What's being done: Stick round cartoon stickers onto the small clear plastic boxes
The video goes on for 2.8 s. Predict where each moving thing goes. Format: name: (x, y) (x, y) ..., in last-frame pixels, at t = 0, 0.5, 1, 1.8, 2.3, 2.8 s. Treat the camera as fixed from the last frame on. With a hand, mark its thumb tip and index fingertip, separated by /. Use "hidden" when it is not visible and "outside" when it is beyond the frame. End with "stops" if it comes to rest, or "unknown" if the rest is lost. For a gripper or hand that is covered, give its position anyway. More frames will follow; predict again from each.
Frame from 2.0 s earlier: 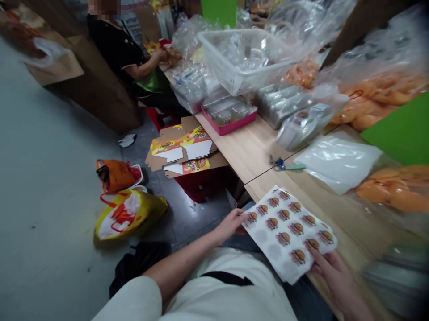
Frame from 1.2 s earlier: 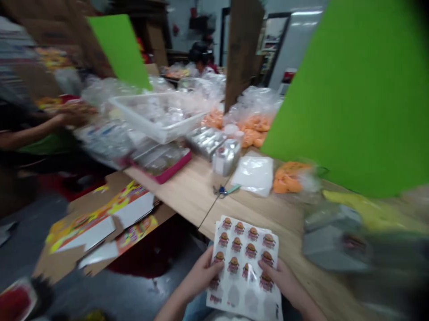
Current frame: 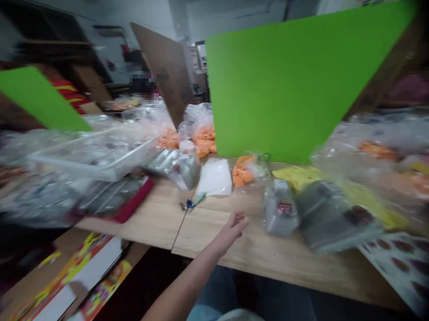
stack of stickered clear boxes: (280, 210) (280, 210) (278, 208) (268, 215) (161, 228) (145, 189)
left hand: (247, 220)/(245, 214) (265, 187)/(256, 185) (283, 193)/(282, 201) (262, 208)/(260, 206) (135, 230)/(149, 222) (118, 183)/(119, 182)

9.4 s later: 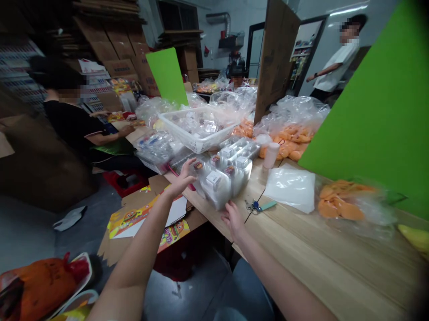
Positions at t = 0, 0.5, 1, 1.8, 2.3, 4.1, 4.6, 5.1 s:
stack of stickered clear boxes: (241, 167) (241, 167) (241, 167) (241, 167) (241, 167) (238, 159) (242, 163) (241, 166)
left hand: (196, 177)/(197, 161) (210, 163)/(204, 154) (197, 169)/(187, 160) (186, 163)/(190, 166) (192, 159)/(194, 160) unknown

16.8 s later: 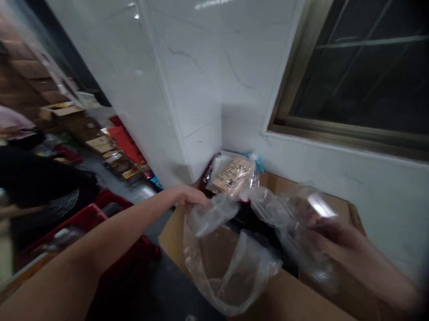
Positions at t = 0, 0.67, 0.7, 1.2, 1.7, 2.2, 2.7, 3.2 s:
small shiny clear clamshell boxes: (302, 227) outside outside hidden hidden hidden hidden hidden
right hand: (310, 234)/(306, 229) outside outside unknown

